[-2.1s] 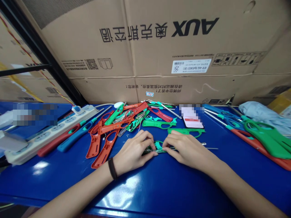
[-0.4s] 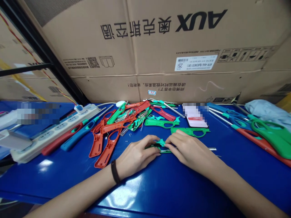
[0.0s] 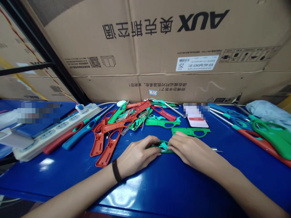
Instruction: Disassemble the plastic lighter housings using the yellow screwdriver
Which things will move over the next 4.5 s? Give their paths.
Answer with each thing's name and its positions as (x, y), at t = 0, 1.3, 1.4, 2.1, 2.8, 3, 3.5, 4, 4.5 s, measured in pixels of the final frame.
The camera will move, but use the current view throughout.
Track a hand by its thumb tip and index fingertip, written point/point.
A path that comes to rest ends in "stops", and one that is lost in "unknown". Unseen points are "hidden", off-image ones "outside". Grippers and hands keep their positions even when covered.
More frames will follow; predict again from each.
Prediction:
left hand: (159, 154)/(162, 152) (157, 153)/(162, 151) (157, 152)/(160, 151) (159, 152)/(157, 150) (160, 153)/(159, 154) (160, 155)/(161, 155) (160, 157)/(163, 156) (155, 159)/(162, 158) (156, 158)/(161, 158)
right hand: (172, 146)/(173, 151) (170, 148)/(166, 151) (170, 148)/(166, 151) (167, 147)/(165, 150) (167, 149)/(166, 152) (168, 151)/(166, 154) (174, 155)/(167, 155) (174, 154)/(165, 154) (171, 156)/(167, 157)

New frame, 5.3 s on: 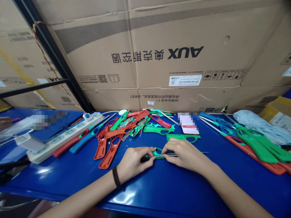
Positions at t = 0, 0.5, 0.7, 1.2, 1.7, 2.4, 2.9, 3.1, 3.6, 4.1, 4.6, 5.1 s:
green lighter body with metal tube: (158, 154) (159, 155) (160, 154) (161, 154) (159, 154) (160, 153) (161, 154) (162, 154) (167, 154) stops
left hand: (154, 159)/(154, 161) (153, 156)/(158, 154) (152, 153)/(160, 153) (156, 156)/(164, 155) (153, 156)/(164, 155) (153, 155)/(163, 154) (152, 150)/(160, 150) (158, 155)/(164, 152) (162, 157)/(168, 154) (161, 156)/(168, 154) (161, 155)/(167, 155) (161, 155)/(169, 154)
right hand: (166, 155)/(163, 157) (166, 154)/(164, 155) (169, 149)/(166, 150) (168, 156)/(167, 156) (164, 157)/(167, 155) (167, 151)/(167, 151) (175, 149)/(173, 149) (175, 151)/(172, 149) (173, 153)/(172, 154) (174, 151)/(169, 151) (175, 152)/(171, 154) (177, 152)/(170, 152)

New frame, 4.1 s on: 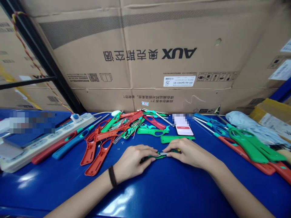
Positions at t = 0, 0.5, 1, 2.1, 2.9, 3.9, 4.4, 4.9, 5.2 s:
green lighter body with metal tube: (161, 156) (159, 156) (159, 156) (161, 158) (153, 157) (145, 159) (146, 159) stops
green housing cover half: (177, 138) (177, 138) (177, 138) (177, 138) (176, 139) (143, 151) (144, 154) stops
left hand: (154, 159)/(161, 157) (155, 159)/(161, 158) (155, 159)/(163, 157) (154, 160)/(163, 159) (165, 141)/(167, 137) (133, 157)/(138, 148) (136, 161)/(139, 152) (135, 163)/(141, 151) (135, 163)/(143, 153)
right hand: (167, 154)/(162, 154) (169, 154)/(165, 157) (171, 154)/(164, 154) (171, 162)/(166, 161) (179, 153)/(171, 145) (159, 156)/(154, 151) (158, 158)/(154, 154) (160, 159)/(156, 156) (161, 161)/(157, 159)

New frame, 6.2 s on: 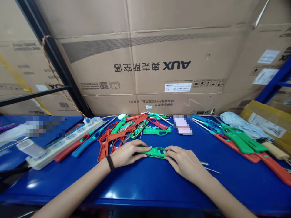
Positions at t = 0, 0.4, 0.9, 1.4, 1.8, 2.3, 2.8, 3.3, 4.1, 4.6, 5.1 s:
green lighter body with metal tube: (157, 156) (158, 154) (158, 154) (159, 152) (159, 152) (160, 153) (160, 148) (161, 147) (163, 148) (165, 149) (162, 151)
green housing cover half: (156, 152) (157, 150) (157, 151) (158, 149) (158, 150) (158, 151) (159, 146) (160, 146) (162, 146) (164, 147) (161, 149)
left hand: (146, 157)/(154, 149) (147, 156)/(155, 148) (149, 158)/(155, 149) (149, 157)/(155, 147) (150, 155)/(155, 148) (149, 157)/(155, 149) (151, 151)/(155, 143) (154, 151)/(156, 144) (155, 152)/(158, 146) (160, 152)/(158, 150) (162, 154)/(157, 151)
right hand: (167, 156)/(164, 156) (168, 154)/(165, 154) (169, 155)/(166, 153) (170, 152)/(167, 151) (170, 153)/(168, 152) (173, 156)/(168, 156) (169, 148)/(167, 146) (169, 148)/(167, 146) (170, 148)/(168, 146) (170, 149)/(168, 147) (166, 151)/(167, 152)

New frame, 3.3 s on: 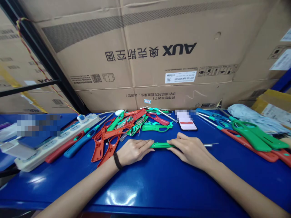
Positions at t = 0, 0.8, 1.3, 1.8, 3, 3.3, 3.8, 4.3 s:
green lighter body with metal tube: (161, 146) (164, 146) (166, 147) (163, 150) (163, 134) (163, 132) (161, 133) (158, 137)
green housing cover half: (161, 144) (163, 145) (165, 146) (162, 148) (161, 134) (161, 132) (159, 133) (156, 137)
left hand: (154, 150)/(156, 142) (155, 151)/(158, 144) (160, 151)/(158, 149) (163, 154)/(157, 150) (155, 144)/(143, 148) (166, 139)/(166, 132) (166, 131)/(162, 140) (166, 133)/(162, 141)
right hand: (170, 146)/(169, 144) (171, 146)/(169, 143) (172, 147)/(170, 145) (167, 150)/(169, 150) (187, 118)/(181, 115) (178, 110)/(175, 112) (176, 112)/(171, 111) (169, 120)/(163, 121)

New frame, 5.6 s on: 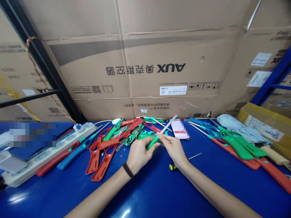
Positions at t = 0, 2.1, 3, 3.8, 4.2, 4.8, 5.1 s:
green lighter body with metal tube: (153, 142) (144, 148) stops
green housing cover half: (152, 142) (142, 148) stops
yellow and black screwdriver: (174, 167) (177, 167) (155, 141) (156, 140) (156, 140) (157, 140) (156, 133)
left hand: (159, 144)/(154, 149) (122, 150)/(122, 153) (129, 146)/(130, 148) (129, 147)/(132, 148) (131, 146)/(133, 147) (129, 152)/(133, 151) (131, 157)/(133, 152)
right hand: (158, 134)/(153, 135) (182, 182)/(175, 166) (155, 149)/(152, 140) (156, 147)/(154, 139) (156, 148)/(153, 139) (157, 146)/(155, 139) (160, 135)/(161, 130)

